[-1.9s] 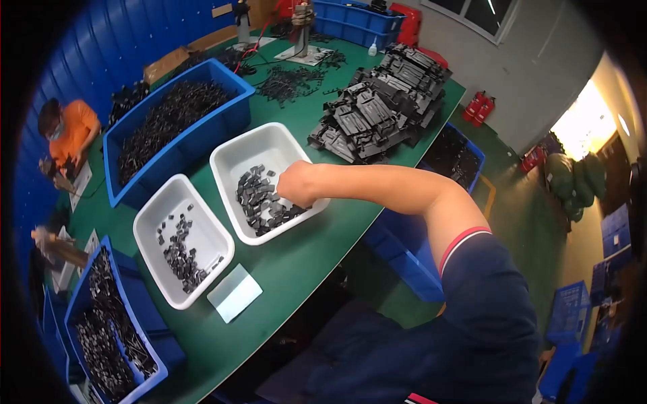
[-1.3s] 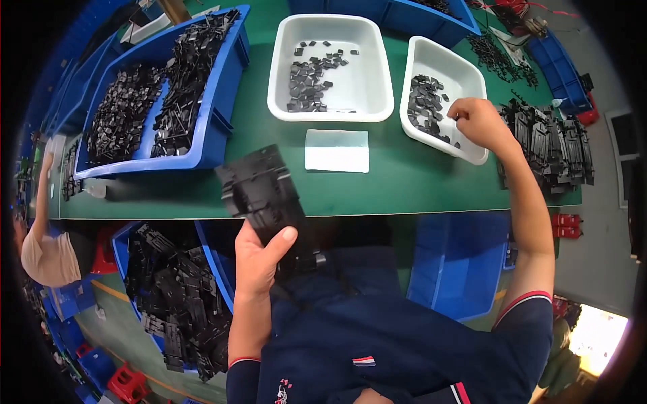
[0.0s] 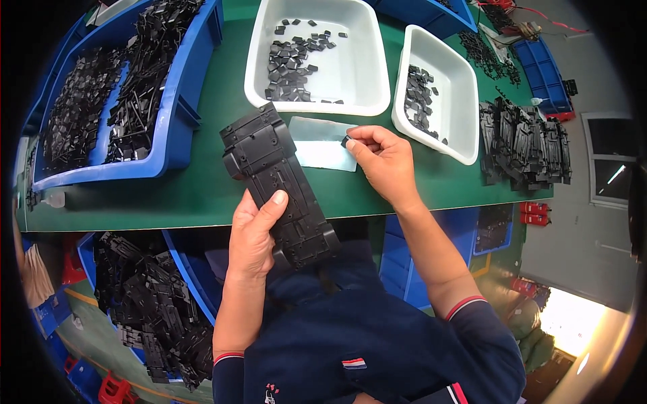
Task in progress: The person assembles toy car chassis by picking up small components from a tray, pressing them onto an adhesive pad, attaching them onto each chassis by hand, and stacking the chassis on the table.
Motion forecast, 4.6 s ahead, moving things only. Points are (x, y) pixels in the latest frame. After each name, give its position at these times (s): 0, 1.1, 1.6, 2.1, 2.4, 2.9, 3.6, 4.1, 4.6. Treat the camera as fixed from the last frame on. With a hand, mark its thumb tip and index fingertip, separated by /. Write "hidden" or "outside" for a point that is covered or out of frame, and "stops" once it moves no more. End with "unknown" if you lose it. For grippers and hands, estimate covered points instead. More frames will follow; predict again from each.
black toy car chassis: (281, 188) (278, 196) (236, 262) (270, 266) (284, 277) (288, 285) (289, 290) (292, 293) (296, 294)
small black plastic tab: (346, 141) (362, 197) (343, 215) (317, 195) (318, 203) (317, 210) (315, 218) stops
left hand: (286, 193)/(282, 166) (284, 203)/(282, 177) (218, 263)/(261, 216) (248, 261)/(311, 254) (274, 265)/(323, 268) (281, 267)/(328, 280) (289, 265)/(328, 278) (297, 269)/(331, 284) (306, 270)/(333, 285)
right hand: (350, 144)/(350, 136) (368, 207)/(370, 196) (348, 225)/(351, 215) (330, 204)/(325, 187) (329, 204)/(322, 192) (329, 208)/(319, 198) (328, 215)/(318, 208) (329, 217)/(322, 210) (329, 217)/(323, 211)

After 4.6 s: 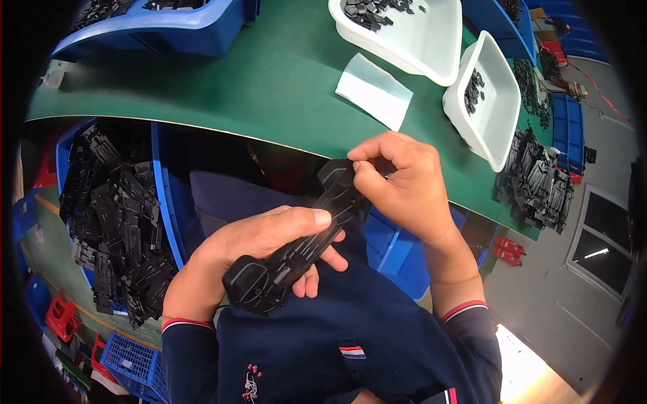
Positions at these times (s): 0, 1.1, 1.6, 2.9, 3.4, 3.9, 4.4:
black toy car chassis: (298, 240) (285, 227) (286, 228) (285, 196) (283, 196) (280, 196) (282, 191)
small black plastic tab: hidden hidden hidden hidden (466, 99) (404, 100) (400, 103)
left hand: (327, 213)/(339, 242) (306, 181)/(330, 219) (311, 178)/(325, 236) (261, 141)/(331, 200) (271, 144)/(333, 208) (249, 147)/(319, 201) (252, 143)/(323, 195)
right hand: (364, 163)/(360, 155) (355, 160)/(355, 151) (355, 155)/(355, 149) (476, 108)/(476, 105) (473, 102)/(476, 102) (414, 109)/(415, 102) (408, 112)/(409, 106)

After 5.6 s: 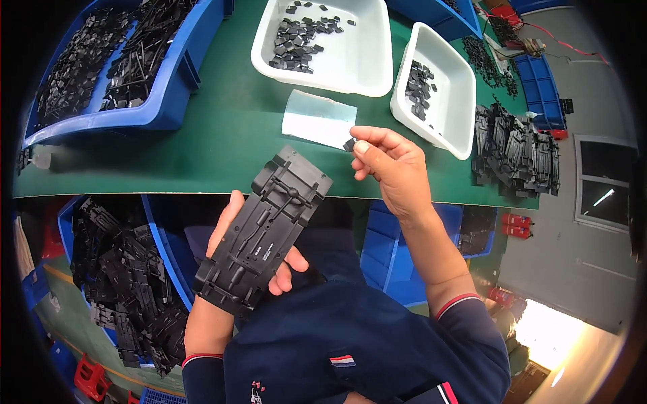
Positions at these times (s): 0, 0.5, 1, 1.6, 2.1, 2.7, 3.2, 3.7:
small black plastic tab: (350, 144) (351, 119) (349, 120) (362, 130) (358, 171) (347, 191) (343, 198) (328, 195)
left hand: (231, 190)/(299, 212) (232, 192)/(297, 214) (234, 190)/(298, 211) (232, 191)/(297, 211) (232, 190)/(302, 212) (227, 195)/(296, 218) (225, 194)/(294, 223) (230, 192)/(299, 225)
right hand: (359, 144)/(352, 133) (357, 121)/(355, 113) (355, 121)/(355, 113) (372, 137)/(373, 130) (363, 176)/(369, 172) (350, 196)/(356, 193) (352, 202)/(354, 197) (341, 201)/(336, 192)

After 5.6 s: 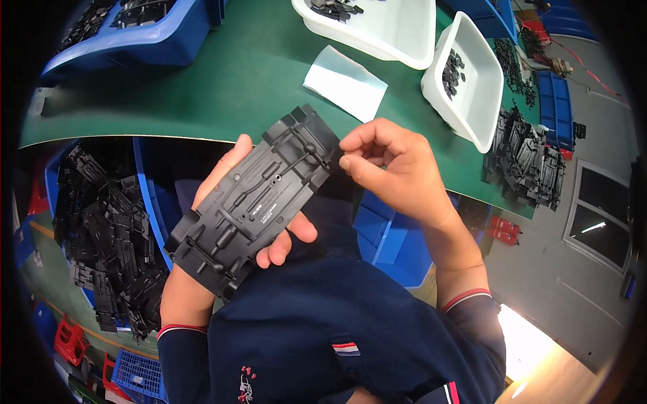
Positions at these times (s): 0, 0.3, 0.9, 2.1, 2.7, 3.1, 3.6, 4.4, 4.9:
black toy car chassis: (256, 200) (256, 198) (263, 203) (221, 175) (237, 165) (281, 128) (288, 123) stops
small black plastic tab: (337, 155) (340, 152) (339, 155) (273, 110) hidden hidden hidden hidden hidden
small black plastic tab: hidden hidden hidden hidden outside (389, 90) (381, 95) (371, 94) (380, 94)
left hand: (239, 137)/(312, 174) (238, 135)/(314, 165) (246, 137)/(323, 166) (169, 145)/(262, 150) (206, 141)/(269, 123) (281, 119)/(315, 100) (288, 110)/(320, 94) (287, 105)/(320, 95) (287, 105)/(322, 94)
right hand: (351, 163)/(349, 151) (354, 157)/(351, 141) (348, 157)/(348, 151) (403, 17)/(401, 16) (388, 2)/outside (395, 95)/(394, 89) (388, 98)/(384, 93) (382, 101)/(382, 92) (384, 102)/(384, 96)

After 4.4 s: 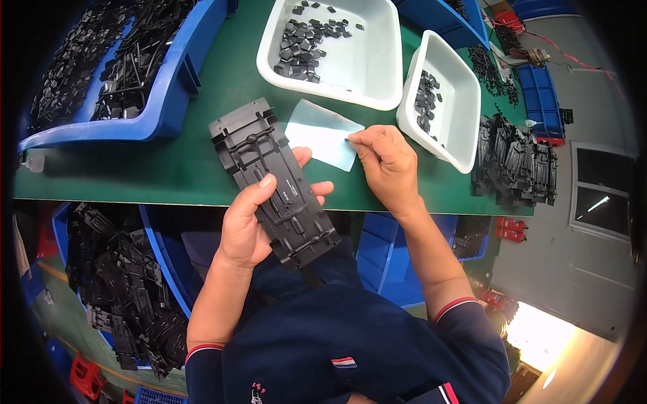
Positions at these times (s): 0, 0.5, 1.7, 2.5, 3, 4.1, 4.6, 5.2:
black toy car chassis: (274, 183) (276, 185) (247, 198) (268, 181) (253, 199) (213, 239) stops
small black plastic tab: (348, 139) (357, 136) (354, 137) (353, 141) (357, 164) (289, 225) stops
pale glossy adhesive pad: (323, 134) (323, 134) (323, 134) (323, 134) (322, 148) stops
left hand: (268, 172)/(299, 150) (268, 172)/(301, 149) (246, 193)/(257, 157) (273, 173)/(285, 143) (254, 195)/(265, 157) (225, 243)/(218, 190) (240, 250)/(226, 191) (244, 247)/(231, 192)
right hand: (359, 144)/(357, 136) (361, 144)/(360, 138) (364, 144)/(363, 136) (366, 147)/(359, 140) (367, 164)/(361, 157) (297, 223)/(296, 216) stops

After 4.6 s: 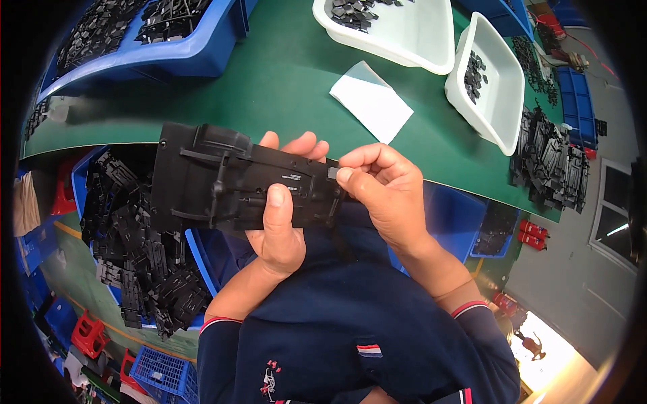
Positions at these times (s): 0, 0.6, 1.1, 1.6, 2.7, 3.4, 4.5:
black toy car chassis: (251, 184) (252, 180) (253, 176) (265, 166) (296, 195) (305, 198) (307, 203)
small black plastic tab: hidden hidden hidden hidden (304, 110) (318, 118) (322, 121)
small black plastic tab: (333, 173) (335, 172) (337, 173) hidden (332, 227) (333, 234) (335, 232)
left hand: (277, 190)/(269, 130) (283, 188)/(274, 131) (285, 186)/(278, 129) (264, 155)/(293, 131) (276, 149)/(321, 148) (286, 151)/(328, 157) (279, 148)/(330, 156)
right hand: (341, 171)/(343, 164) (343, 172)/(344, 165) (345, 172)/(346, 163) (363, 172)/(359, 161) (351, 221)/(340, 216) (350, 229)/(343, 224) (363, 221)/(347, 222)

